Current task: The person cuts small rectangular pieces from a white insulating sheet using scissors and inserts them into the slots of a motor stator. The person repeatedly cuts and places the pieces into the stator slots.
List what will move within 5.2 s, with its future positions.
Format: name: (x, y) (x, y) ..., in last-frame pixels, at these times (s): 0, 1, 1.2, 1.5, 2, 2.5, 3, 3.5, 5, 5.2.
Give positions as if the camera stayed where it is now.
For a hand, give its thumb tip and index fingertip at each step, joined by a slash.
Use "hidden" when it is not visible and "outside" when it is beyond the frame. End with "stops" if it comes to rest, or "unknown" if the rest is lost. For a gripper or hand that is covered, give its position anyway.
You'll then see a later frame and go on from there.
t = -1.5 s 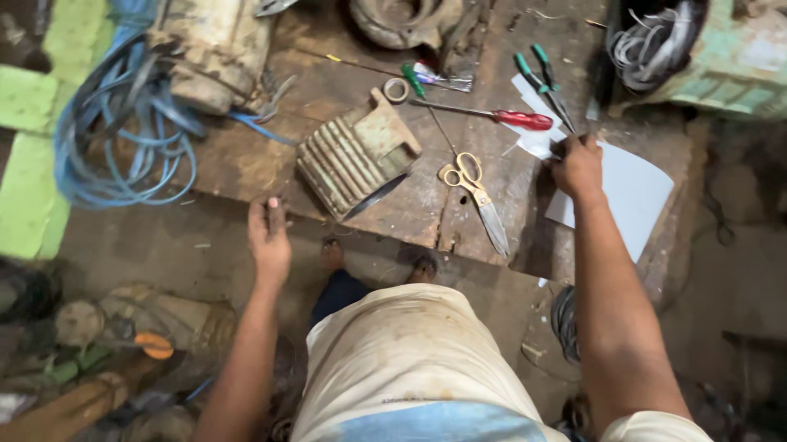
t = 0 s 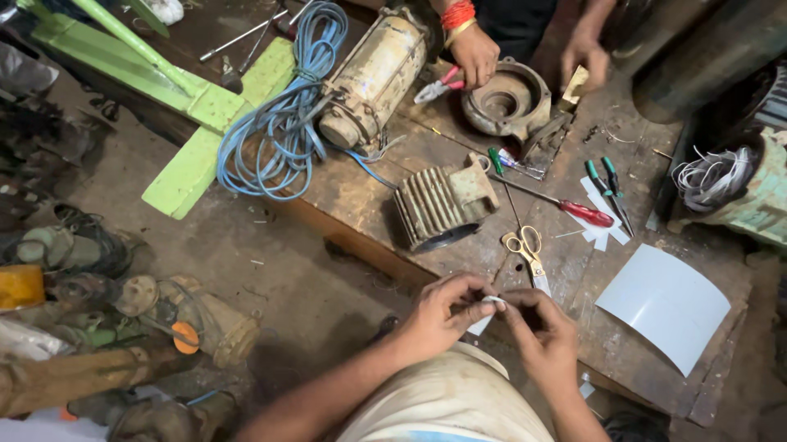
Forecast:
gold-handled scissors: (534, 262) (534, 262) (534, 262) (534, 262) (534, 262) (534, 262) (534, 256) (512, 289) (527, 303) (531, 292)
small white insulation strip: (487, 312) (454, 309) (436, 305) (442, 309) (446, 311) (455, 322) (463, 286) (469, 261) (494, 282) (487, 276)
left hand: (490, 306)/(485, 290) (444, 318)/(452, 291) (433, 309)/(436, 277) (431, 306)/(437, 296) (439, 308)/(443, 302) (457, 308)/(456, 303) (492, 269)/(495, 262) (468, 294)/(480, 271) (495, 272)/(494, 269) (492, 266)/(496, 259)
right hand: (504, 308)/(507, 301) (462, 315)/(465, 311) (457, 314)/(463, 303) (450, 321)/(456, 310) (449, 320)/(457, 317) (469, 324)/(473, 320) (526, 259)/(550, 243) (495, 272)/(497, 259) (506, 282)/(510, 278) (515, 276)/(525, 277)

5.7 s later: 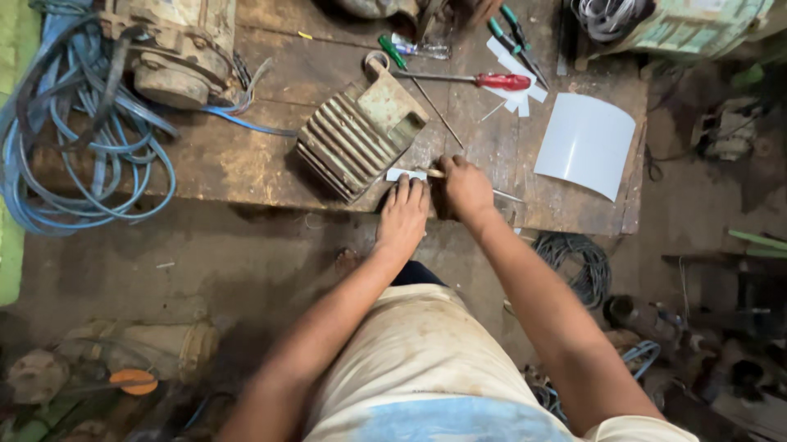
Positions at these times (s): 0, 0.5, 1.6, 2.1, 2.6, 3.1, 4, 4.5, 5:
gold-handled scissors: (461, 183) (462, 191) (483, 154) stops
finned motor stator housing: (359, 138) (359, 138) (370, 125) (362, 134) (365, 134) (366, 135) (364, 144) (388, 148) (382, 150)
small white insulation strip: (406, 176) (408, 171) (449, 183) (403, 176) hidden hidden hidden hidden hidden
left hand: (420, 208)/(422, 179) (419, 206)/(425, 184) (381, 133)/(375, 121) (332, 120)/(312, 107) (333, 116)/(311, 102) (334, 114)/(312, 103) (339, 135)/(312, 126) (338, 180)/(332, 168) (343, 177)/(344, 168)
right hand: (439, 173)/(436, 158) (434, 181)/(433, 167) (443, 188)/(451, 173) (399, 176)/(401, 166) (380, 167)/(384, 159) (384, 175)/(390, 167) (408, 160)/(398, 159) (439, 165)/(429, 159) (434, 176)/(432, 166)

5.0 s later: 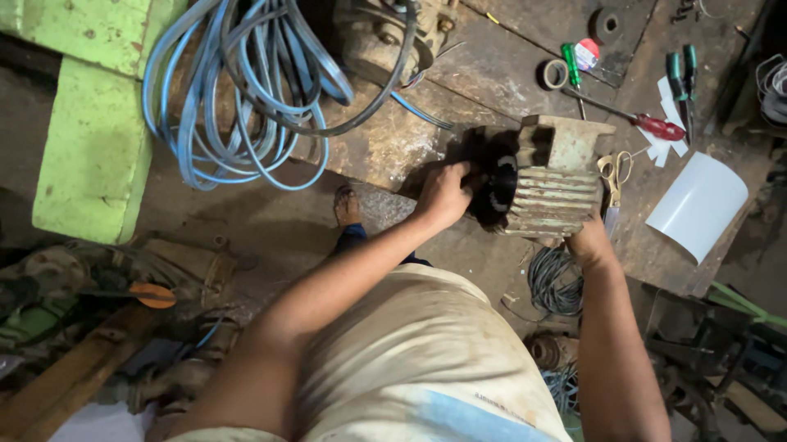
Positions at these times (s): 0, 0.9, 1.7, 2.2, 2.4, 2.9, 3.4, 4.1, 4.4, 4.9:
small white insulation strip: hidden hidden (638, 203) (619, 251) (623, 290) (626, 302) (606, 307) (612, 291) (573, 268) (584, 285)
left hand: (475, 181)/(476, 171) (454, 152)/(448, 143) (403, 223)/(401, 208) (550, 269)/(543, 256) (629, 300)/(630, 278) (618, 296)/(623, 286) (624, 293)/(623, 283) (617, 310)/(619, 285) (589, 273)/(574, 255) (573, 291)/(577, 276)
right hand: (558, 202)/(552, 189) (514, 216)/(514, 197) (610, 245)/(633, 223) (623, 275)/(626, 266) (644, 275)/(651, 266) (639, 315)/(646, 302) (625, 290)/(630, 282) (619, 285)/(619, 281) (600, 276)/(596, 261) (595, 281)/(599, 272)

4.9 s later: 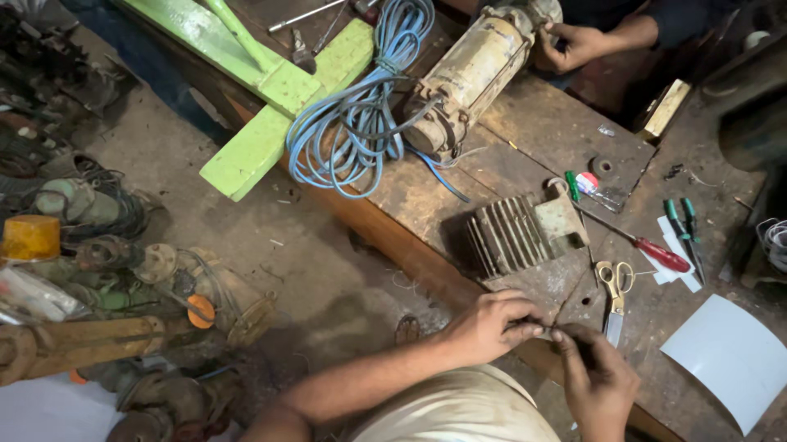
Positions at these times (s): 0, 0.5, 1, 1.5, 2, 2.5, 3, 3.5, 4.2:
gold-handled scissors: (616, 302) (616, 302) (616, 302) (617, 301) (577, 329) (581, 330) (581, 344) (603, 350) (577, 332)
small white insulation strip: (548, 331) (540, 332) (545, 348) (534, 276) (543, 286) (542, 287) (556, 305) (573, 328) (542, 285)
left hand: (535, 329)/(539, 315) (530, 326)/(533, 320) (554, 340)/(547, 328) (557, 304)/(559, 297) (528, 319)/(545, 298) (530, 317)/(544, 299) (553, 326)/(571, 321) (583, 317)/(580, 305) (535, 316)/(550, 301)
right hand: (561, 333)/(566, 327) (544, 340)/(554, 338) (561, 355)/(564, 349) (610, 297)/(643, 285) (561, 306)/(567, 292) (559, 302)/(563, 291) (575, 315)/(565, 323) (579, 324)/(583, 324) (567, 308)/(567, 297)

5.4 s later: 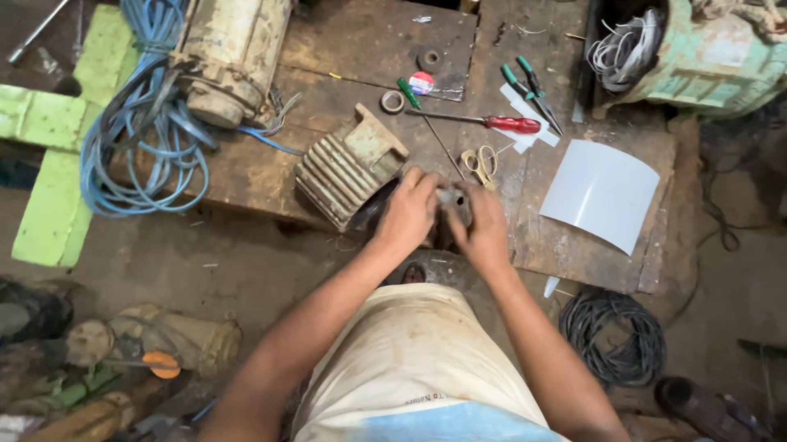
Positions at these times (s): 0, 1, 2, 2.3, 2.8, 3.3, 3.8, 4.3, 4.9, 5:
small white insulation strip: (443, 196) (393, 199) (390, 193) (389, 191) (389, 196) (386, 197) hidden hidden hidden hidden
left hand: (434, 200)/(439, 187) (333, 157)/(313, 146) (333, 155)/(314, 142) (332, 156)/(310, 144) (333, 156)/(311, 144) (335, 157)/(309, 145) (282, 189)/(275, 175) (323, 190)/(322, 175) (342, 195)/(350, 175) (347, 190)/(354, 176)
right hand: (451, 210)/(461, 186) (387, 197)/(391, 190) (384, 197)/(382, 187) (381, 193)/(387, 183) (384, 201)/(389, 188) (388, 197)/(394, 188) (402, 208)/(404, 193) (436, 224)/(441, 216) (440, 229)/(443, 222) (441, 231)/(444, 223)

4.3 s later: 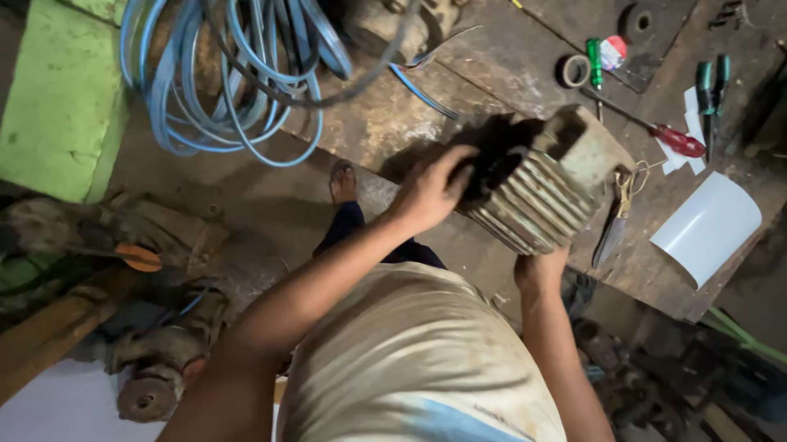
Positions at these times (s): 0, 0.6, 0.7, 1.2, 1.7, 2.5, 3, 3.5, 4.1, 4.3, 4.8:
small white insulation strip: hidden hidden hidden hidden (676, 180) (598, 294) (624, 310) (586, 318) (612, 326) (610, 310) (632, 322)
left hand: (468, 172)/(472, 151) (472, 173)/(489, 150) (480, 168)/(494, 152) (484, 148)/(480, 143) (415, 144)/(418, 135) (585, 316)/(584, 292) (614, 306)/(618, 295) (606, 307)/(607, 297) (633, 331)/(628, 315) (617, 331)/(629, 300) (629, 332)/(634, 321)
right hand: (546, 220)/(549, 210) (557, 233)/(556, 222) (557, 235)/(555, 223) (542, 221)/(548, 210) (646, 204)/(654, 191) (621, 293)/(631, 290) (633, 319)/(640, 310) (608, 303)/(615, 298) (620, 314)/(622, 309) (612, 302)/(614, 296) (633, 326)/(640, 316)

